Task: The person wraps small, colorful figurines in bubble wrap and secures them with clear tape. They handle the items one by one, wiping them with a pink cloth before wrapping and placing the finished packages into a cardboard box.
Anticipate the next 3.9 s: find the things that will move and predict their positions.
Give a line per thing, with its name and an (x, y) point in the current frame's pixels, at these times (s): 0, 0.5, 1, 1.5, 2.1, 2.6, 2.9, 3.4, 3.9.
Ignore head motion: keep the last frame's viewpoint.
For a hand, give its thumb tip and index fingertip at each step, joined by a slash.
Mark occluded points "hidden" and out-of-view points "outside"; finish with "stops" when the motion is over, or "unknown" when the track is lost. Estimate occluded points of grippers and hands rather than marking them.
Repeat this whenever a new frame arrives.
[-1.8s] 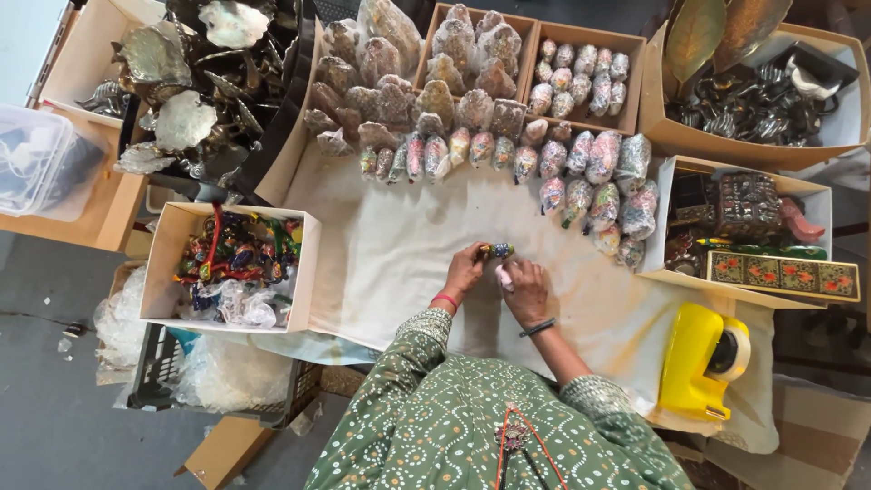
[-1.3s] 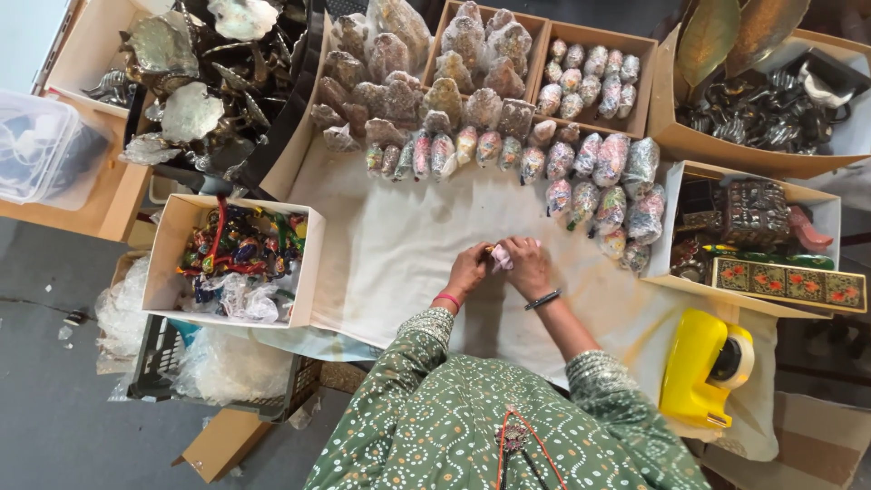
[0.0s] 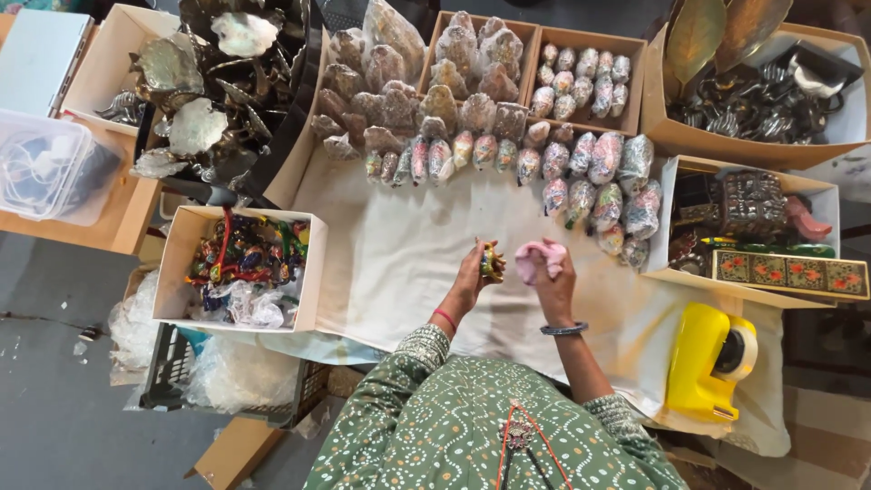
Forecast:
small colorful figurine: (491, 263) (490, 255) (494, 241) (490, 247) stops
pink cloth: (539, 259) (503, 283) (559, 315) (536, 277) (535, 315) (584, 293) (567, 293) stops
bubble wrap piece: (248, 304) (248, 304) (248, 304) (248, 304) (248, 304) (243, 321) (249, 281) (386, 255) (428, 263)
left hand: (481, 243)/(497, 244) (479, 243)/(496, 247) (491, 248)/(495, 234) (467, 323)/(468, 297) (419, 351)/(417, 345) (257, 309)/(237, 310) (265, 292)/(255, 286) (391, 263)/(394, 257) (397, 251)/(400, 245)
right hand: (532, 254)/(538, 244) (497, 294)/(496, 268) (555, 322)/(564, 309) (531, 282)/(543, 266) (536, 321)/(531, 304) (550, 293)/(571, 279) (491, 296)/(501, 279) (410, 273)/(429, 238) (506, 265)/(504, 258)

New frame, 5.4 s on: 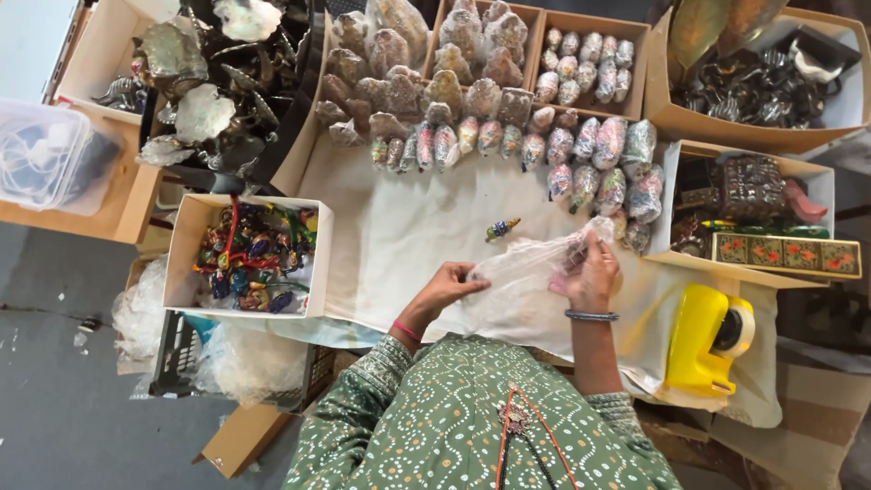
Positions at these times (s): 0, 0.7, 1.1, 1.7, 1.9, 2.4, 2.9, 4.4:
bubble wrap piece: (531, 268) (470, 264) (481, 282) (475, 272) (475, 272) (476, 285) (463, 284) (463, 245)
left hand: (488, 284)/(490, 282) (479, 274)/(488, 268) (458, 260)/(470, 255) (473, 256)/(470, 260) (472, 260)/(462, 274) (475, 279)/(469, 289) (417, 257)/(419, 277) (324, 273)/(326, 273)
right hand: (587, 234)/(586, 235) (493, 273)/(497, 246) (510, 257)/(506, 264) (473, 279)/(480, 285) (466, 282)/(473, 286) (466, 284)/(464, 282) (477, 289)/(482, 291) (504, 253)/(502, 246)

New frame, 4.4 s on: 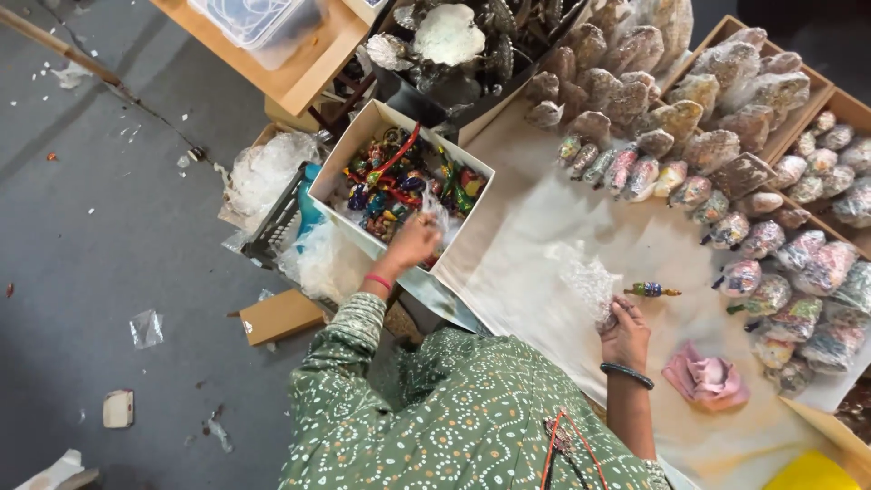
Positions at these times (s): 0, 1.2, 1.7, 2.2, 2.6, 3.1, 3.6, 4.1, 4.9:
bubble wrap piece: (588, 279) (619, 315) (639, 293) (643, 300) (651, 296) (644, 297) (643, 297) (640, 297) (647, 305)
bubble wrap piece: (435, 215) (424, 231) stops
left hand: (437, 233)/(437, 233) (599, 295)/(591, 300) (630, 272)/(639, 266) (628, 306)/(639, 290) (625, 307)/(632, 291) (624, 307)/(629, 293) (623, 309)/(630, 292) (626, 306)/(639, 291) (638, 316)/(643, 307)
right hand: (617, 304)/(619, 296) (663, 335)/(661, 339) (673, 294)/(673, 295) (662, 291)/(662, 292) (685, 310)/(688, 311) (656, 309)/(655, 309) (659, 307)/(666, 289) (644, 305)/(645, 295) (678, 314)/(677, 306)

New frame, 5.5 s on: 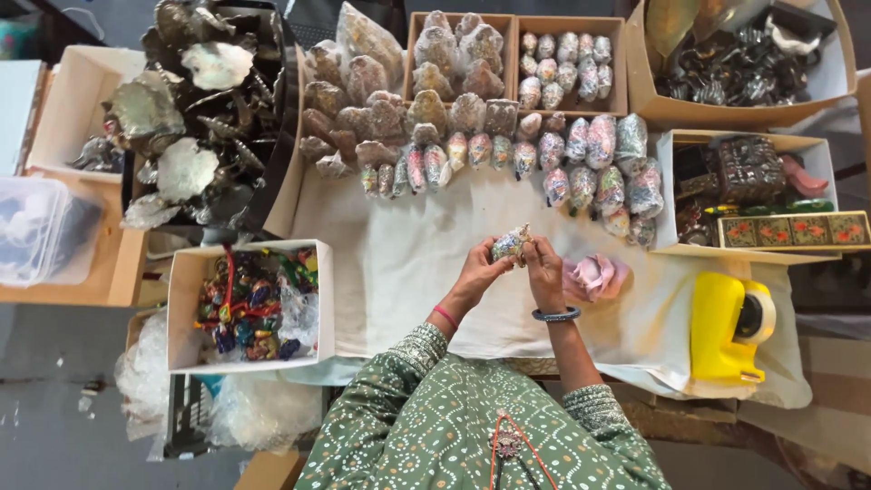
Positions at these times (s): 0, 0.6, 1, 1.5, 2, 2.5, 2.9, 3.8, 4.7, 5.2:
small colorful figurine: (509, 246) (532, 239) (516, 250) (523, 256) (523, 250) (527, 246) (523, 252) (504, 262) (494, 261) (506, 271)
bubble wrap piece: (509, 244) (526, 238) (516, 246) (524, 252) (523, 248) (525, 247) (522, 250) (504, 260) (495, 259) (503, 273)
left hand: (513, 256)/(513, 243) (480, 264)/(478, 250) (506, 263)/(500, 243) (510, 279)/(514, 251) (508, 266)/(508, 270) (509, 275)/(516, 266) (509, 265)/(508, 265) (508, 271)/(503, 250) (503, 264)/(497, 251) (507, 267)/(514, 260)
right hand: (528, 243)/(521, 241) (552, 235)/(544, 235) (536, 245)/(526, 244) (544, 245)/(531, 244) (543, 243)/(533, 244) (549, 243)/(537, 248) (543, 248)/(533, 250) (520, 262)/(513, 265) (518, 284)/(512, 266) (543, 261)/(541, 251)

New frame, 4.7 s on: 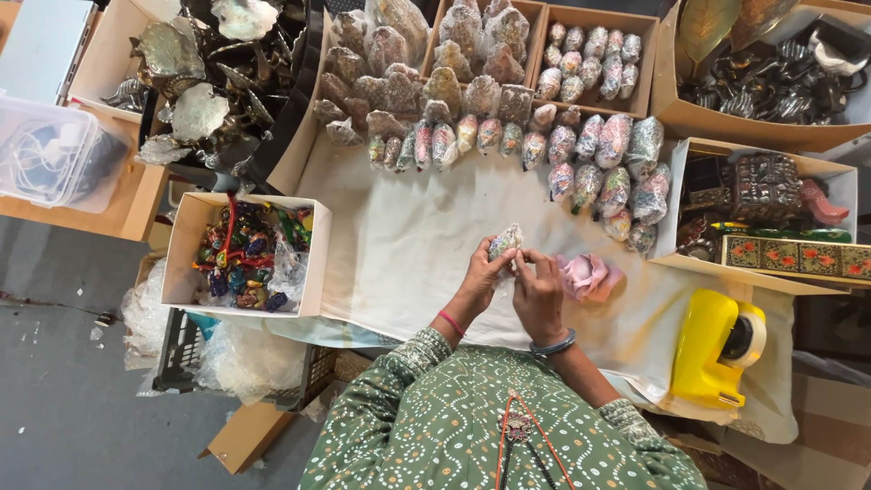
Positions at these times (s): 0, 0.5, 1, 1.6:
left hand: (512, 250)/(508, 237) (515, 252)/(524, 247) (511, 249)/(527, 244) (501, 243)/(510, 242)
right hand: (524, 270)/(520, 251) (553, 251)/(552, 242) (531, 258)/(532, 252) (509, 282)/(507, 258)

